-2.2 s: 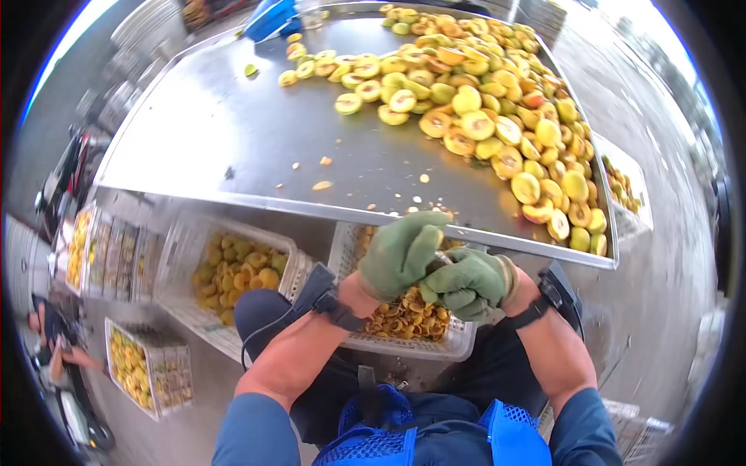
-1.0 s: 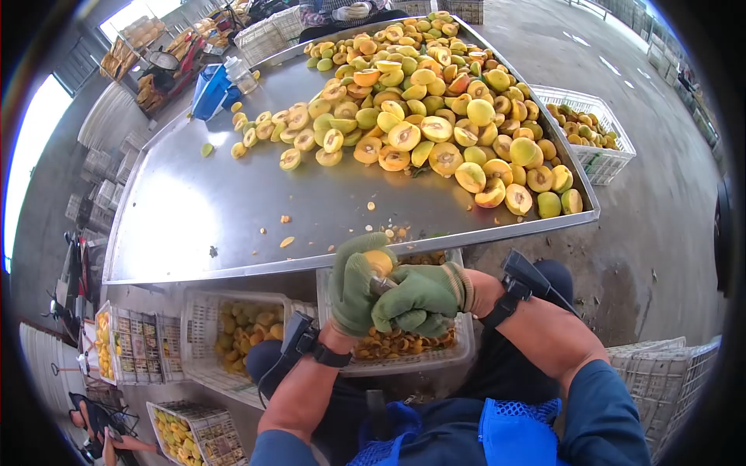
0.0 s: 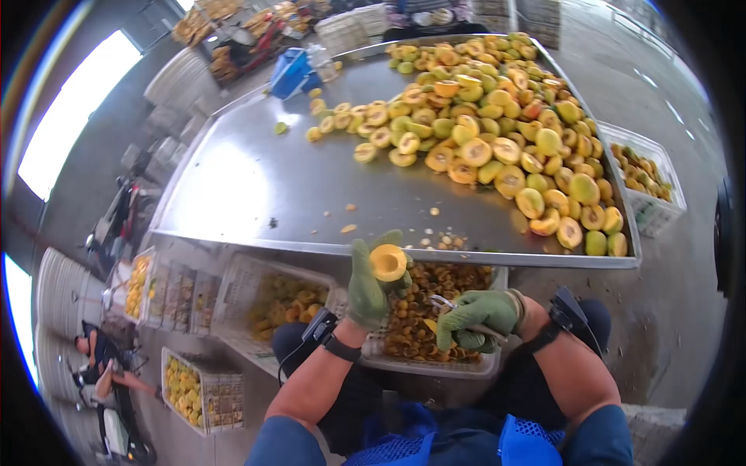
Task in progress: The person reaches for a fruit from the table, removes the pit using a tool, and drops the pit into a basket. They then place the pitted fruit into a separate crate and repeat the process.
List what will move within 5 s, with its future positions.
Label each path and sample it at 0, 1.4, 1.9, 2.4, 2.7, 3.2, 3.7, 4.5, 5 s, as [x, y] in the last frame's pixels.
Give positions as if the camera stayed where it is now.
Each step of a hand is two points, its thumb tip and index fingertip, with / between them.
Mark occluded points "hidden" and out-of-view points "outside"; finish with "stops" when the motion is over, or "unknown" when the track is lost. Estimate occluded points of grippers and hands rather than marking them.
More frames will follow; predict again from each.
metal pitting tool: [448, 305] [606, 217] [476, 244] [457, 258] [455, 265] [447, 263] [454, 269] [431, 303] [452, 331]
orange-red peach half: [544, 223] [515, 207] [453, 238] [437, 244] [442, 247] [432, 240] [430, 249] [418, 264] [314, 287]
left hand: [356, 241]/[396, 237] [539, 206]/[531, 196] [444, 221]/[462, 216] [419, 226]/[441, 221] [433, 232]/[443, 225] [426, 235]/[431, 220] [431, 244]/[433, 224] [402, 250]/[422, 236] [317, 269]/[317, 264]
right hand: [444, 329]/[444, 347] [608, 196]/[582, 210] [469, 258]/[466, 275] [447, 267]/[462, 265] [446, 273]/[456, 270] [433, 271]/[430, 280] [441, 288]/[448, 300] [433, 323]/[442, 344] [453, 342]/[465, 337]

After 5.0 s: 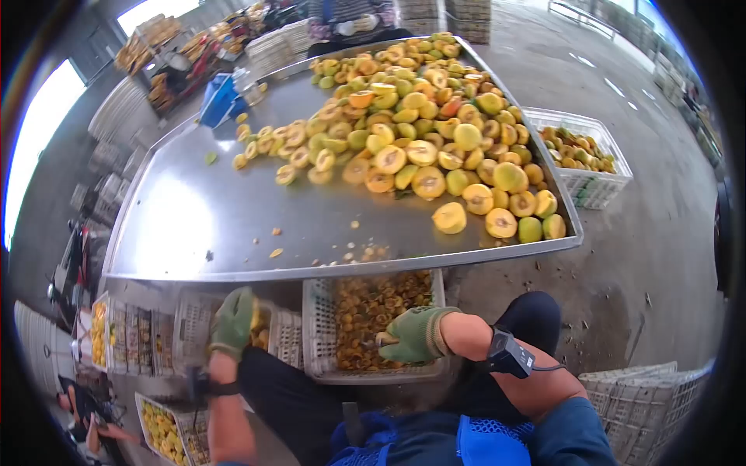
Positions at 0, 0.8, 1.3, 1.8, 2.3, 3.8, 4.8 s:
metal pitting tool: [385, 340] [396, 298] [405, 261] [360, 283] [368, 293] [360, 294] [379, 355]
yellow-orange peach half: [501, 223] [431, 240] [370, 253] [351, 271] [359, 276] [357, 276] hidden
left hand: [248, 297]/[248, 292] [499, 224]/[505, 207] [356, 225]/[382, 224] [335, 257]/[353, 246] [350, 262]/[361, 254] [340, 266]/[357, 254] [248, 300]/[239, 294]
right hand: [386, 351]/[401, 344] [562, 222]/[541, 225] [389, 272]/[394, 277] [354, 296]/[364, 289] [360, 305]/[371, 294] [351, 311]/[363, 332] [395, 368]/[380, 358]

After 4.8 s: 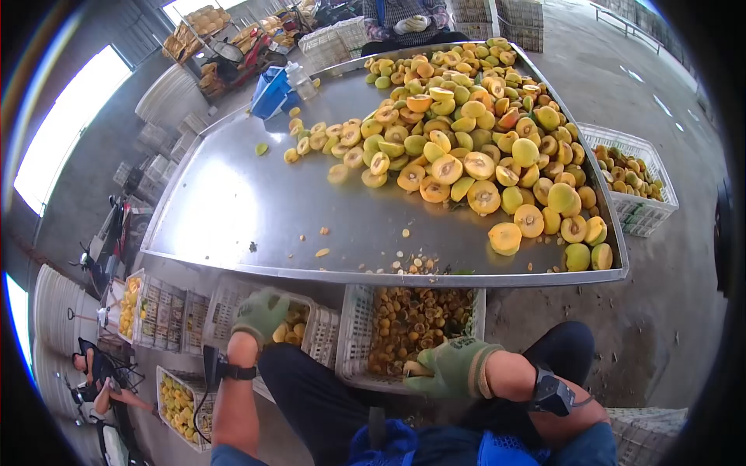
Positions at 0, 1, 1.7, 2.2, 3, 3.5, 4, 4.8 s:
metal pitting tool: [414, 369] [429, 251] [391, 301] [404, 301] [405, 303] [404, 310] stops
yellow-green peach half: [379, 164] [393, 268] [370, 286] [375, 287] [375, 290] [379, 295] [385, 295] [389, 294]
left hand: [288, 297]/[279, 289] [382, 253]/[392, 237] [350, 262]/[385, 260] [384, 286]/[395, 277] [382, 284]/[395, 277] [390, 291]/[397, 285] [397, 290]/[402, 283] [393, 286]/[403, 275]
right hand: [428, 385]/[414, 373] [410, 263]/[410, 268] [383, 312]/[394, 298] [398, 316]/[405, 304] [407, 319]/[409, 308] [400, 329]/[405, 317] [402, 327]/[406, 319] [397, 332]/[399, 326]

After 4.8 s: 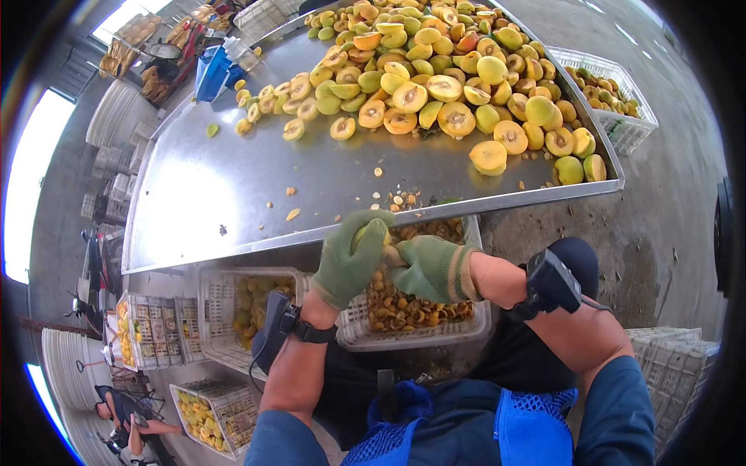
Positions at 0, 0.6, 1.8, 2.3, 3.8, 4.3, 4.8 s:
metal pitting tool: [393, 256] [394, 256] [386, 268] [408, 283] [381, 249] [371, 259] [366, 264]
yellow-green peach half: [373, 236] [382, 236] [319, 238] hidden hidden hidden hidden
yellow-green peach half: [294, 129] [294, 129] [294, 129] [294, 129] [366, 228] [359, 236] [359, 244]
left hand: [376, 228]/[385, 214] [367, 229]/[384, 213] [286, 220]/[325, 210] [246, 245]/[236, 241] [343, 212]/[364, 206] [332, 222]/[350, 210] [332, 235]/[350, 216]
right hand: [392, 281]/[392, 274] [393, 286]/[397, 297] [387, 295]/[396, 310] [412, 304]/[420, 290] [383, 265]/[388, 253] [367, 284]/[367, 290] [370, 289]/[372, 306]

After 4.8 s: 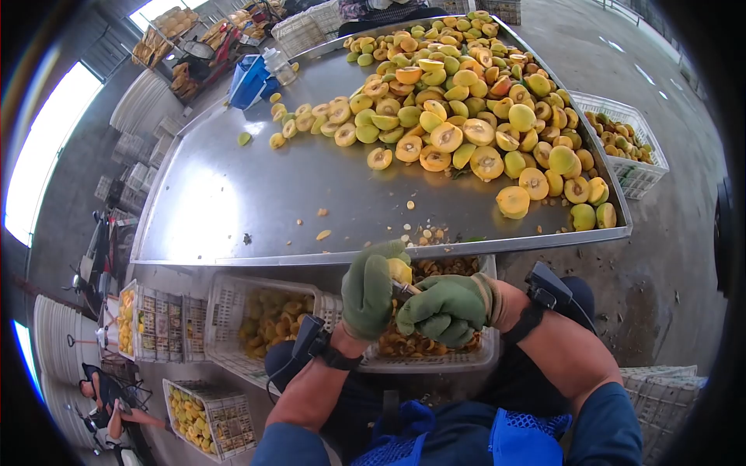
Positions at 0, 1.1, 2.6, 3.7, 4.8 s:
metal pitting tool: [404, 290] [425, 323] [465, 273] [415, 219] hidden
yellow-green peach half: [397, 271] [326, 269] hidden hidden hidden
yellow-green peach half: [379, 158] [379, 158] [381, 157] hidden [388, 244]
left hand: [377, 261]/[391, 245] [285, 252]/[331, 242] [381, 158]/[363, 147] [373, 228]/[381, 227] [363, 235]/[383, 228]
right hand: [406, 312]/[406, 328] [424, 346]/[429, 343] [466, 291]/[468, 280] [400, 233]/[398, 230] [392, 277]/[398, 260]

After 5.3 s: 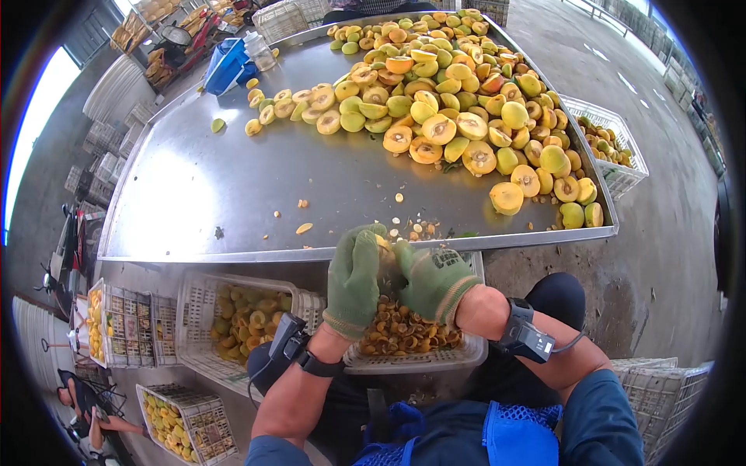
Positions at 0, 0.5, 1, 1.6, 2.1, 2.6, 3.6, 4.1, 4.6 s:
metal pitting tool: hidden hidden [392, 273] [398, 276] [395, 283] [399, 291] [410, 323] [434, 327] [455, 318]
yellow-green peach half: [382, 246] [375, 247] [381, 253] [389, 255] [384, 264] [390, 263] [363, 279] [258, 322] hidden
left hand: [364, 236]/[380, 232] [351, 235]/[366, 224] [355, 247]/[368, 226] [364, 246]/[385, 232] [361, 237]/[392, 244] [366, 242]/[391, 239] [330, 250]/[375, 247] [255, 313]/[250, 310] [359, 129]/[348, 104]
right hand: [397, 278]/[400, 261] [377, 285]/[383, 269] [387, 298]/[384, 296] [396, 308]/[405, 314] [393, 314]/[395, 321] [397, 323]/[394, 333] [419, 361]/[427, 370] [439, 344]/[441, 329] [460, 340]/[465, 325]

